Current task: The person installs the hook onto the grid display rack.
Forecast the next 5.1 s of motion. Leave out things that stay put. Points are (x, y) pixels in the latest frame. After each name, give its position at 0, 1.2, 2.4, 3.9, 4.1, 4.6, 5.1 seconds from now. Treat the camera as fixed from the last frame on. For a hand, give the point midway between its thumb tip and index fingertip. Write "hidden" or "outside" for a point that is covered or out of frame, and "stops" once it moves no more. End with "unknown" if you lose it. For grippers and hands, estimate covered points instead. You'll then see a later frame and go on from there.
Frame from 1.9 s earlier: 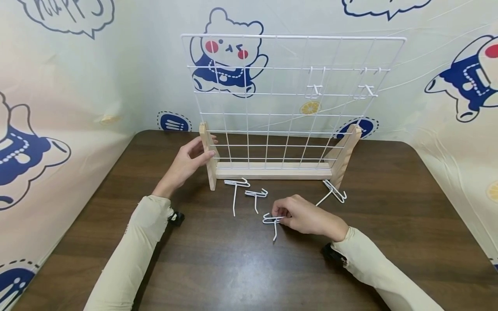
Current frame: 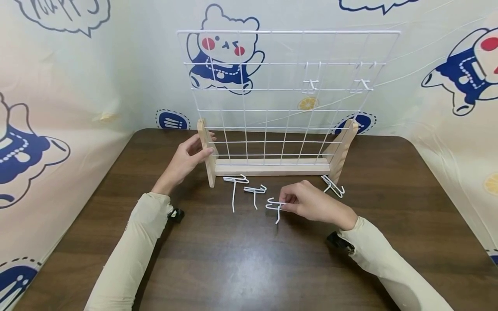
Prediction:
short white wire hook: (276, 207) (278, 184) (272, 166) (262, 135) (262, 130) (262, 115) (258, 103)
right hand: (274, 208) (276, 188) (269, 170) (257, 139) (257, 133) (256, 119) (251, 106)

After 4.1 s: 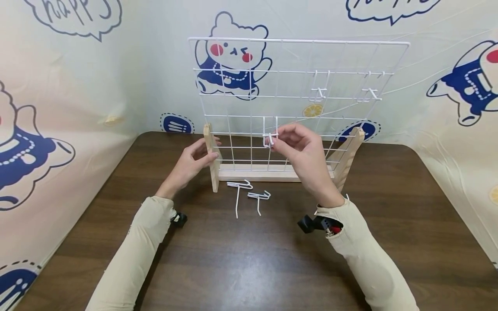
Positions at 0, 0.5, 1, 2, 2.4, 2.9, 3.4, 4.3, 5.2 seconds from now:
short white wire hook: (270, 136) (271, 121) (268, 109) (265, 84) (264, 90) stops
right hand: (265, 138) (265, 125) (260, 112) (258, 86) (256, 90) (261, 110) (266, 133) (294, 164) (325, 178)

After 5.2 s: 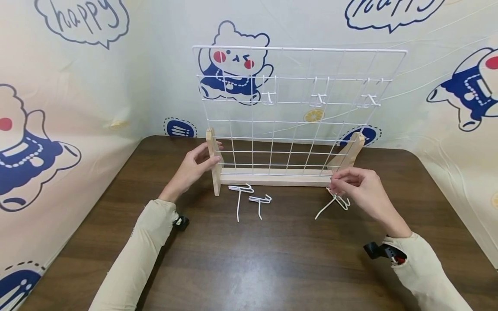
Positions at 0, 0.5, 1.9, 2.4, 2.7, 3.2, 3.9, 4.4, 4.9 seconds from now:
long white wire hook: (335, 200) (335, 200) (319, 206) (313, 221) (309, 221) (308, 215) (311, 211) (310, 206) (317, 197)
right hand: (325, 182) (332, 191) (318, 202) (309, 216) (310, 220) (303, 209) (298, 207) (300, 200) (306, 190)

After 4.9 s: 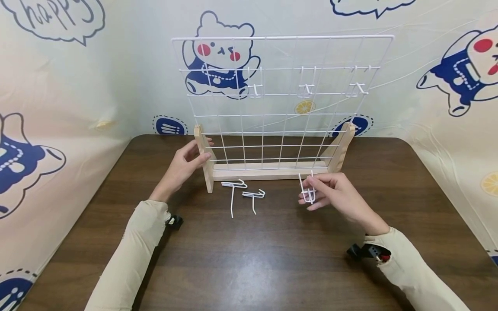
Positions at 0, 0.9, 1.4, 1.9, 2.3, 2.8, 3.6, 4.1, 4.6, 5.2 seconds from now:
long white wire hook: (308, 191) (305, 191) (307, 182) (307, 182) (307, 178) (311, 159) (320, 126) (322, 126) (319, 129) (318, 132)
right hand: (298, 184) (297, 189) (299, 181) (299, 184) (298, 180) (303, 161) (309, 128) (312, 126) (311, 131) (307, 137)

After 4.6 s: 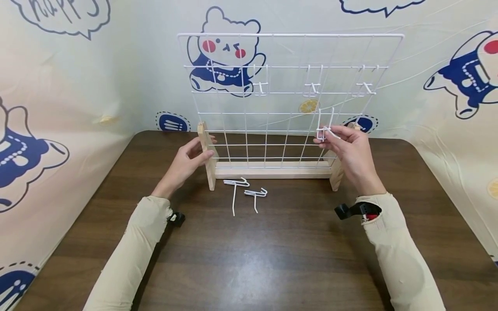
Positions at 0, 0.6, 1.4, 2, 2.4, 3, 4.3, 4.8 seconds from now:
short white wire hook: (255, 196) (255, 196) (255, 196) (255, 196) (255, 196) (254, 197) (262, 202) (264, 203)
right hand: (316, 130) (312, 137) (276, 170) (266, 184) (257, 190) (248, 198) (259, 206) (262, 203)

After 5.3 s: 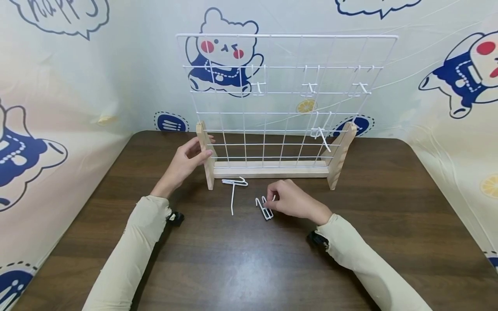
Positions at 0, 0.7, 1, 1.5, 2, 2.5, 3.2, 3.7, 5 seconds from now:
short white wire hook: (265, 207) (265, 210) (263, 209) (263, 195) (264, 184) (274, 171) (269, 168) (276, 158) (276, 132)
right hand: (260, 205) (256, 211) (255, 210) (255, 196) (256, 187) (263, 173) (266, 168) (273, 159) (272, 135)

